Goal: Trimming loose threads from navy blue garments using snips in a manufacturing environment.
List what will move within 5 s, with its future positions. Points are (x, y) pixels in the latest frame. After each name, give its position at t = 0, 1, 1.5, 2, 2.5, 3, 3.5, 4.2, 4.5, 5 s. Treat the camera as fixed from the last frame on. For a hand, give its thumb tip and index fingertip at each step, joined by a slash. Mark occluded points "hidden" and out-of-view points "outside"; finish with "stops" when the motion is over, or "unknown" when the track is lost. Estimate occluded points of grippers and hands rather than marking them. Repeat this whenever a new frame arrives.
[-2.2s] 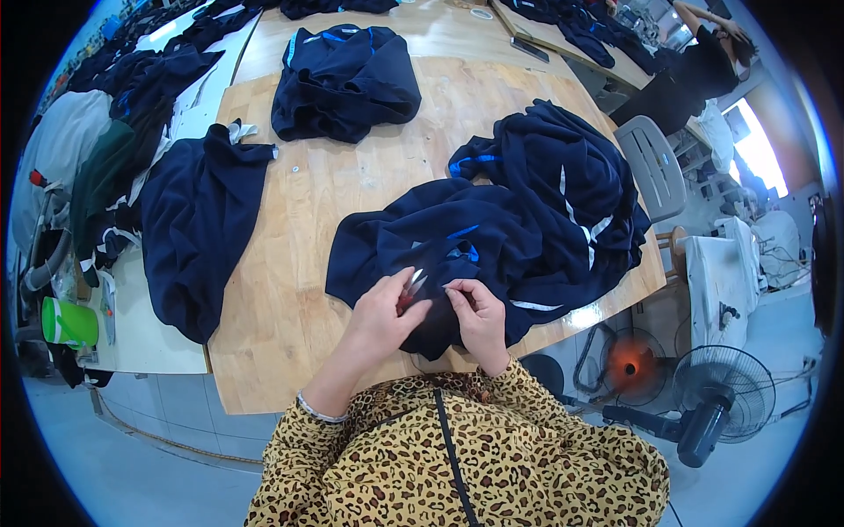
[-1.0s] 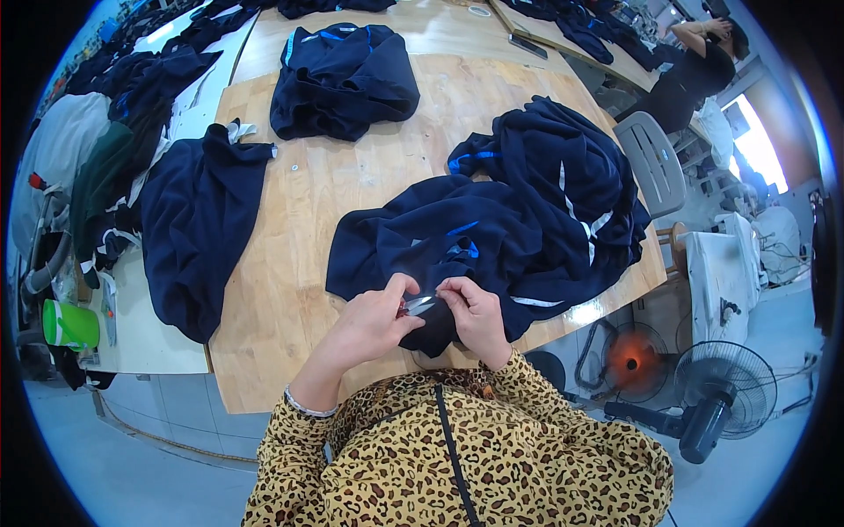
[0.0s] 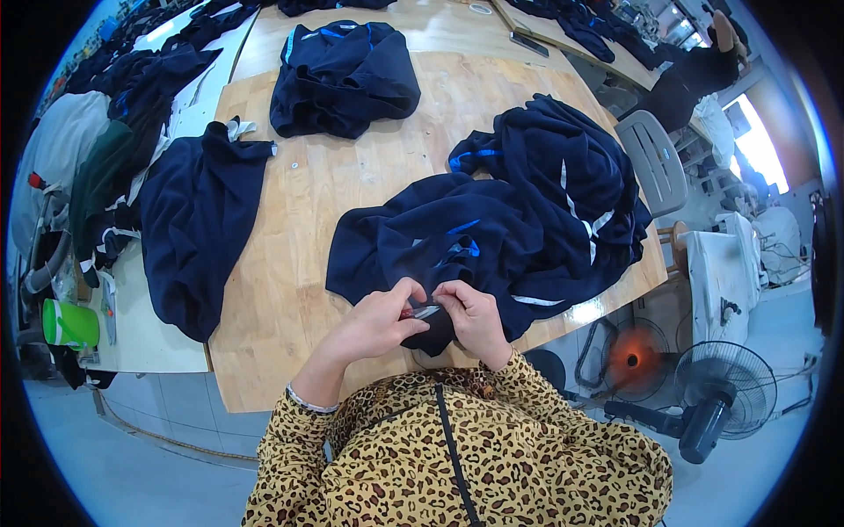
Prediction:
small metal thread snips: (422, 312) (420, 310) (405, 295) (405, 294) (393, 277) (400, 280) (409, 291) (405, 297) (403, 293) (410, 295)
left hand: (426, 325)/(417, 300) (422, 319)/(416, 292) (441, 303)/(428, 270) (437, 295)/(430, 273) (426, 276)/(416, 258) (427, 285)/(417, 263) (434, 287)/(432, 278) (437, 300)/(429, 277) (432, 300)/(424, 282) (436, 295)/(431, 286)
right hand: (442, 294)/(440, 290) (444, 295)/(442, 291) (459, 286)/(464, 265) (464, 285)/(467, 266) (457, 295)/(467, 280) (448, 294)/(437, 283) (457, 288)/(448, 284) (467, 279)/(460, 283) (468, 277)/(459, 280) (455, 288)/(456, 274)

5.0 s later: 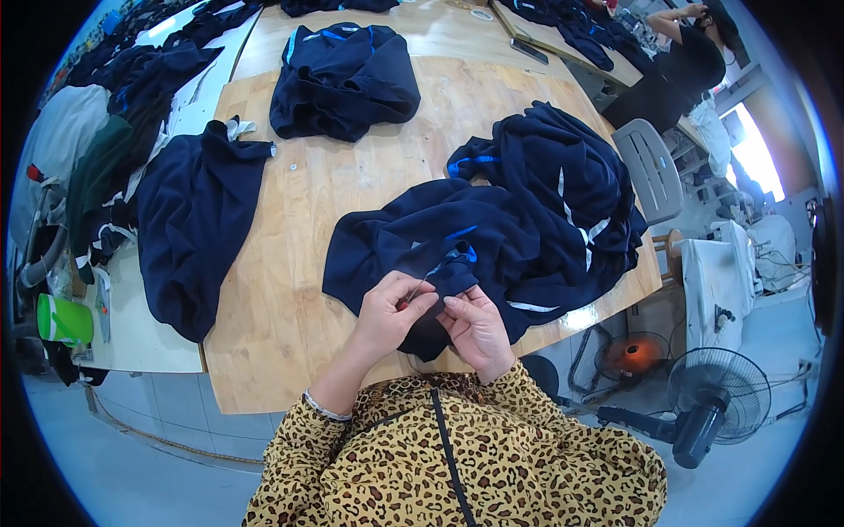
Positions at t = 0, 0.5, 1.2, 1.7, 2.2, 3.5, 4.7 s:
small metal thread snips: (406, 299) (403, 287) (396, 302) (361, 301) (349, 309) (388, 302) (383, 302)
left hand: (433, 300)/(427, 291) (426, 287)/(424, 291) (423, 296)/(404, 275) (371, 280)/(365, 262) (358, 286)/(348, 277) (419, 307)/(416, 290) (398, 299)/(396, 290)
right hand: (452, 294)/(453, 279) (450, 297)/(451, 279) (458, 289)/(459, 273) (480, 275)/(466, 274) (482, 280)/(468, 278) (461, 289)/(447, 290) (471, 283)/(455, 285)

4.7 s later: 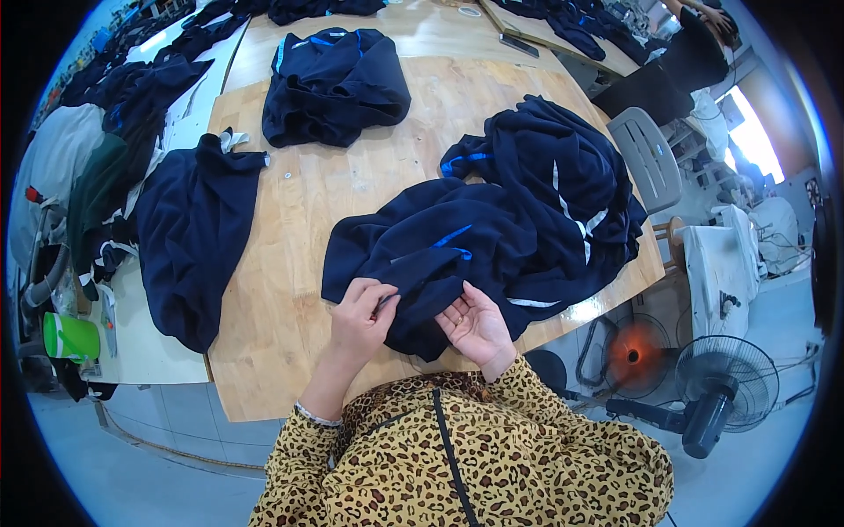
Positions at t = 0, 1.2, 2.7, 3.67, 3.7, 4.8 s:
small metal thread snips: (381, 306) (416, 367) (321, 306) (314, 301) (312, 300) (214, 317)
navy garment with blue trim: (427, 258) (447, 252) (429, 264) (430, 269) (430, 269) (403, 269)
left hand: (396, 301)/(393, 292) (420, 362)/(425, 353) (321, 276)/(341, 269) (325, 279)/(340, 276) (320, 277)/(336, 274) (202, 291)/(212, 283)
right hand: (469, 282)/(453, 284) (433, 307)/(418, 311) (495, 292)/(505, 272) (488, 270)/(478, 274) (488, 272)/(478, 276) (537, 235)/(527, 219)

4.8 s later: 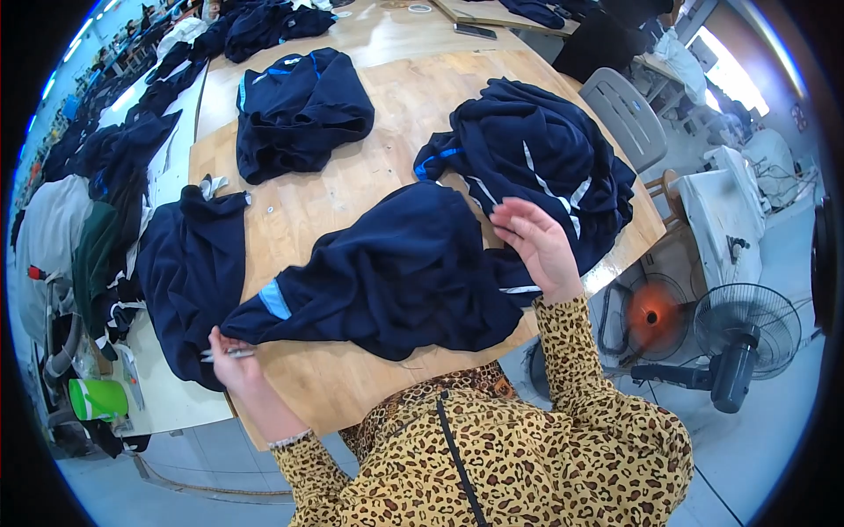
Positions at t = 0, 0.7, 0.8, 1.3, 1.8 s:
small metal thread snips: (227, 354) (348, 351) (339, 353) (333, 342) (359, 334)
navy garment with blue trim: (398, 277) (419, 272) (446, 257) (424, 275) (433, 259)
left hand: (211, 333)/(220, 323) (371, 348)/(364, 343) (362, 347)/(358, 345) (345, 321)/(349, 322) (379, 322)/(374, 309)
right hand: (517, 222)/(505, 206) (547, 279)/(545, 243) (572, 224)/(570, 178) (399, 241)/(406, 188) (421, 307)/(410, 298)

